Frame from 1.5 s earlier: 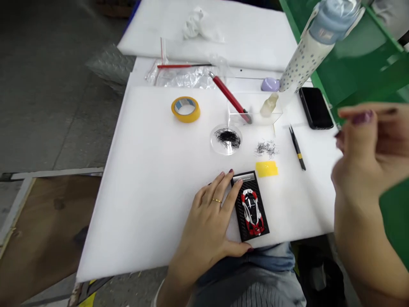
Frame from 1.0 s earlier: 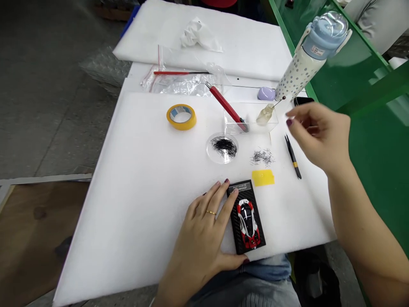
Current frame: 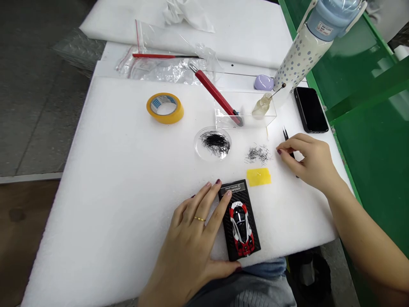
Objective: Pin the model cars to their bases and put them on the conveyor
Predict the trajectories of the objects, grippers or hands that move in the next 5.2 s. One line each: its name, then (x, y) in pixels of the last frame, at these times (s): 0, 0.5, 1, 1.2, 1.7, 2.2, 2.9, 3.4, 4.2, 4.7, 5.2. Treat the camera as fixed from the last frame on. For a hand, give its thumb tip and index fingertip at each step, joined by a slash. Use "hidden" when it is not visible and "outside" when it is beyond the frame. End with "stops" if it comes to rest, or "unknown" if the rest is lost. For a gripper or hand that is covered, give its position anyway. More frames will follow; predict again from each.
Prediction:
red and white model car on black base: (240, 220) (240, 220) (241, 219) (240, 219) (241, 219) (241, 220) (239, 218) (238, 217) (237, 217) (236, 229) (242, 226)
tiny black pin: hidden (269, 155) (275, 158) (261, 170) (260, 173) (262, 175) (247, 231) (246, 229) (245, 230) hidden hidden
left hand: (238, 257)/(229, 195) (241, 256)/(230, 194) (239, 260)/(230, 194) (242, 256)/(229, 194) (243, 255)/(229, 194) (242, 256)/(229, 194) (244, 248)/(229, 193) (245, 246)/(228, 193) (245, 243)/(229, 193) (250, 300)/(222, 201) (253, 296)/(227, 208)
right hand: (282, 151)/(276, 153) (275, 156)/(273, 160) (280, 160)/(278, 163) (268, 171)/(266, 174) (266, 173)/(261, 173) (272, 180)/(265, 180) (253, 237)/(241, 231) (252, 236)/(241, 228) (250, 236)/(239, 232) (279, 230)/(268, 227) (267, 215)/(250, 216)

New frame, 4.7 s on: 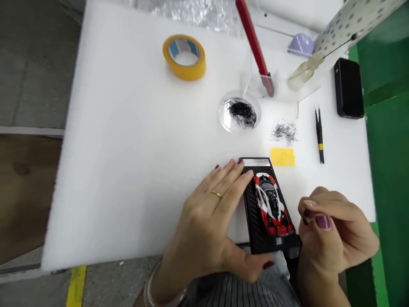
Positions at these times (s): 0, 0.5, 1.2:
red and white model car on black base: (270, 205) (286, 202) (296, 202)
left hand: (288, 272)/(253, 175) (315, 274)/(266, 182) (343, 261)/(284, 208)
right hand: (314, 212)/(307, 207) (310, 194)/(295, 193) (301, 221)/(310, 204)

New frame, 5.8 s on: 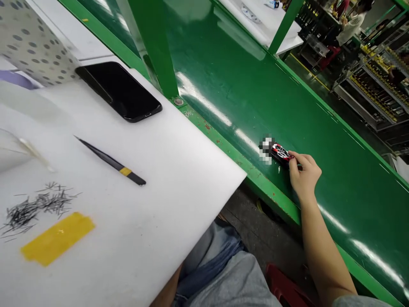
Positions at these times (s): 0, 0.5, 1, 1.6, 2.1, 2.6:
red and white model car on black base: (277, 153) (281, 158) (286, 160) (241, 273) outside outside
right hand: (294, 158)/(288, 153) (306, 161)/(299, 156) (295, 167)/(307, 151) (274, 297)/(291, 271) unknown

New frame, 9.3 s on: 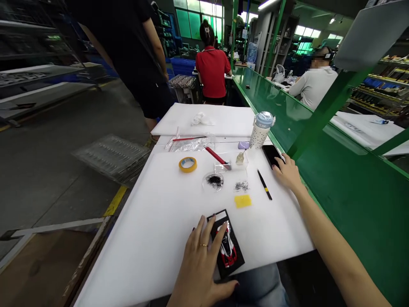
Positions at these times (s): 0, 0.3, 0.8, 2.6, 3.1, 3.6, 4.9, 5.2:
red and white model car on black base: (226, 244) (220, 240) (218, 241) hidden (225, 237) stops
thin needle applicator tool: hidden (240, 152) (240, 152) (243, 150) (258, 221) (253, 224) (242, 152) (242, 152)
left hand: (228, 274)/(226, 223) (209, 264)/(221, 218) (204, 266)/(217, 220) unknown
right hand: (276, 164)/(276, 156) (285, 168)/(282, 159) (284, 169)/(280, 159) (244, 152)/(243, 154) (262, 205)/(263, 212) (252, 216)/(252, 222) (251, 175)/(249, 175) (250, 181)/(247, 182)

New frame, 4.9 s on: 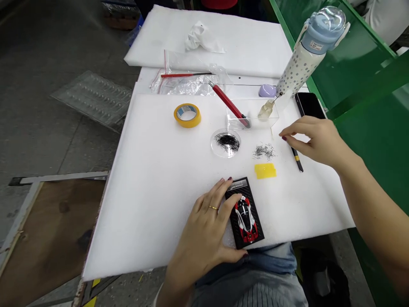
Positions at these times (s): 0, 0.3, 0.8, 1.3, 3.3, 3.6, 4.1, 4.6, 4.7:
tiny black pin: hidden hidden hidden hidden hidden (273, 155) (267, 167) (266, 168) (269, 170)
left hand: (240, 247)/(240, 198) (240, 246)/(239, 198) (240, 248)/(239, 197) (240, 246)/(240, 197) (250, 249)/(240, 196) (250, 248)/(240, 196) (247, 247)/(239, 197) (244, 245)/(239, 198) (244, 245)/(240, 197)
right hand: (284, 139)/(281, 139) (279, 148)/(273, 148) (278, 149)/(273, 149) (278, 150)/(268, 148) unknown

